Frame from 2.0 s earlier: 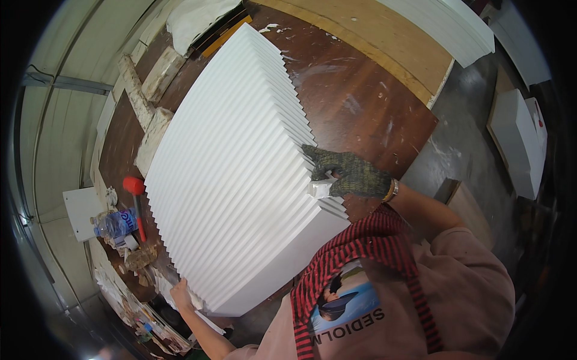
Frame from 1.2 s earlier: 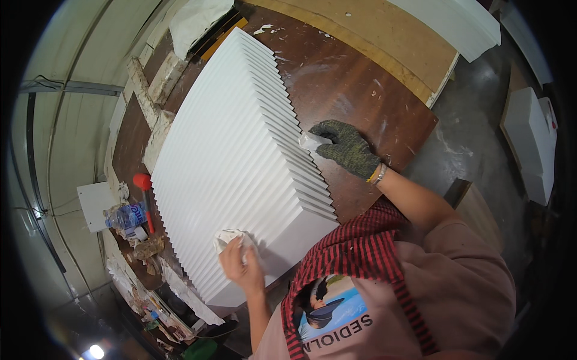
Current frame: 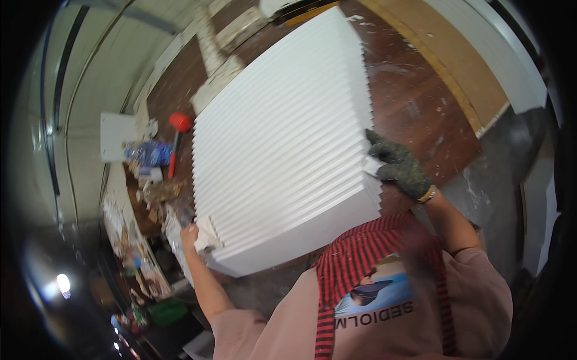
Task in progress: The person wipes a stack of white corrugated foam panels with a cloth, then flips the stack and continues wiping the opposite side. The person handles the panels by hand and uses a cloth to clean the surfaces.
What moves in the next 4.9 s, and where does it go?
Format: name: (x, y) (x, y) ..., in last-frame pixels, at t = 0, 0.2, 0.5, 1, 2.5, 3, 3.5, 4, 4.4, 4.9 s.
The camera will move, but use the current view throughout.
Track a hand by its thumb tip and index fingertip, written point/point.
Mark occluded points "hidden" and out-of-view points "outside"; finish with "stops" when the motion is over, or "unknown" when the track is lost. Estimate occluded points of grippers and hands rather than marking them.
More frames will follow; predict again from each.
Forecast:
white wiping cloth: (206, 234) (203, 236) (201, 236) (201, 235) (281, 198) stops
small white sanding block: (373, 166) (370, 169) (367, 170) (367, 168) (360, 129) (359, 135) (366, 138) (375, 140) (376, 141) (373, 135)
left hand: (197, 225)/(195, 224) (194, 226)/(194, 226) (194, 226)/(195, 226) (190, 225)/(190, 226) (295, 203)/(292, 198) (295, 204)/(292, 198) (296, 203)/(293, 198) (298, 204)/(295, 198) stops
right hand: (376, 173)/(369, 154) (373, 176)/(364, 144) (370, 178)/(361, 148) (371, 174)/(364, 154) (369, 133)/(362, 120) (367, 138)/(361, 131) (371, 137)/(363, 130) (377, 137)/(368, 128) (375, 135)/(367, 128) (373, 134)/(367, 124)

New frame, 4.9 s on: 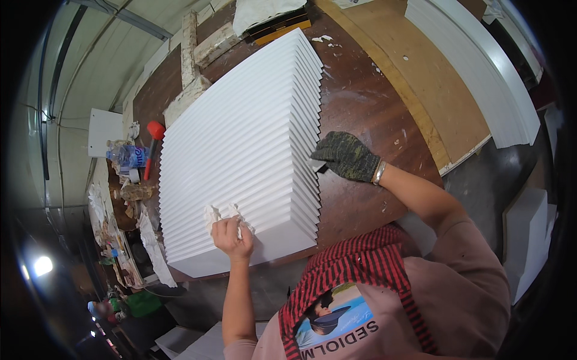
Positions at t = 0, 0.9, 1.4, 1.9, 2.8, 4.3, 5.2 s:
small white sanding block: (317, 165) (321, 161) (318, 149) (314, 140) (318, 139) (297, 103) (303, 112)
right hand: (318, 164)/(312, 154) (328, 159)/(316, 152) (320, 147)/(313, 136) (314, 141)/(308, 130) (321, 137)/(311, 127) (306, 109)/(296, 96) (309, 120)/(301, 107)

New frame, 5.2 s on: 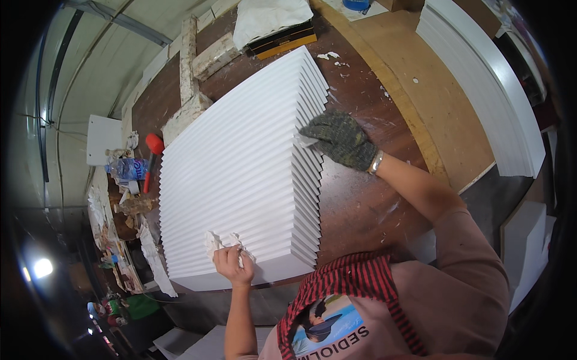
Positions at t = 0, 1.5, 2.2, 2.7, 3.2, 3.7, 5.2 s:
small white sanding block: (307, 141) (310, 108) (302, 97) (304, 82) (303, 89) (308, 96) (313, 56)
right hand: (312, 150)/(304, 136) (316, 115)/(308, 102) (306, 102)/(303, 93) (307, 85)/(304, 75) (308, 89)/(306, 84) (315, 101)/(308, 95) (318, 60)/(313, 54)

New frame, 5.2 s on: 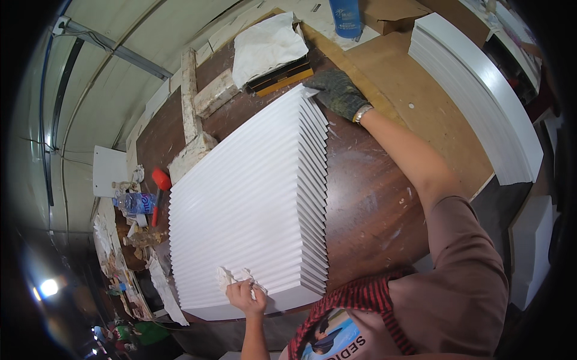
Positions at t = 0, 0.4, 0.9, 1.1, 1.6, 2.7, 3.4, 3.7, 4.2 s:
small white sanding block: (310, 93) (325, 117) (318, 107) (325, 114) (317, 96) (307, 123) (318, 145) (312, 144) (314, 161)
right hand: (316, 96)/(310, 90) (328, 119)/(322, 113) (322, 107)/(316, 103) (326, 112)/(320, 105) (320, 95)/(316, 93) (314, 127)/(305, 118) (322, 146)/(313, 140) (319, 148)/(310, 140) (320, 165)/(313, 157)

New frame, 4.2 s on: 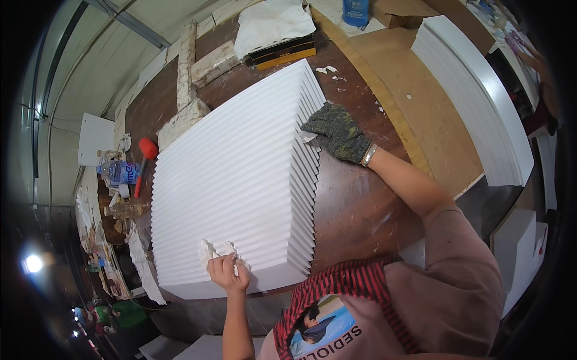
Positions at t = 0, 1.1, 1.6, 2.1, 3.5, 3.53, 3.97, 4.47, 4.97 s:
white wiping cloth: (216, 251) (231, 266) (206, 271) (166, 274) (294, 233) (297, 241) (313, 226) (319, 222) (326, 225)
small white sanding block: (308, 137) (263, 264) (174, 237) (136, 257) hidden hidden hidden hidden hidden
left hand: (237, 262)/(233, 255) (246, 266)/(236, 255) (177, 257)/(175, 255) (150, 274)/(154, 276) (255, 261)/(240, 245) stops
right hand: (315, 141)/(309, 132) (260, 276)/(251, 257) (275, 260)/(271, 236) (285, 256)/(282, 237) (306, 264)/(291, 255) (305, 269)/(290, 259) (314, 246)/(300, 237) (315, 241)/(302, 232) (320, 212)/(309, 204)

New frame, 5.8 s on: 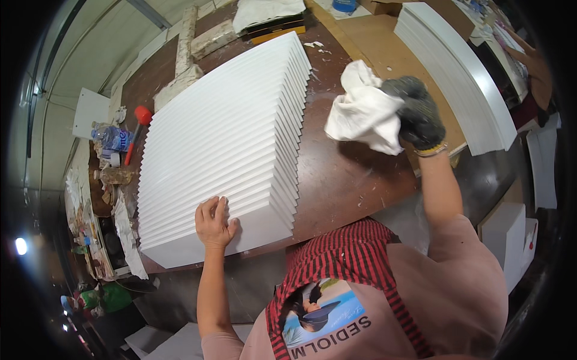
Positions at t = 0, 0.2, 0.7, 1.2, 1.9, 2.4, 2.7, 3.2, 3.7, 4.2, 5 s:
white wiping cloth: (363, 110) (348, 119) (274, 132) (280, 148) (303, 160) (304, 135) (294, 118) (302, 105) (309, 95) (311, 77) (306, 42)
left hand: (236, 215)/(222, 199) (236, 215)/(224, 200) (236, 215)/(223, 199) (236, 216)/(224, 200) (237, 219)/(223, 203) (237, 220)/(224, 205) (237, 222)/(223, 206) stops
right hand: (390, 108)/(385, 91) (357, 105)/(363, 88) (281, 134)/(277, 116) (287, 166)/(278, 141) (305, 161)/(298, 130) (299, 132)/(295, 130) (293, 134)/(289, 127) (293, 116)/(295, 97) (306, 110)/(297, 92) (306, 90)/(302, 77) (311, 44)/(304, 34)

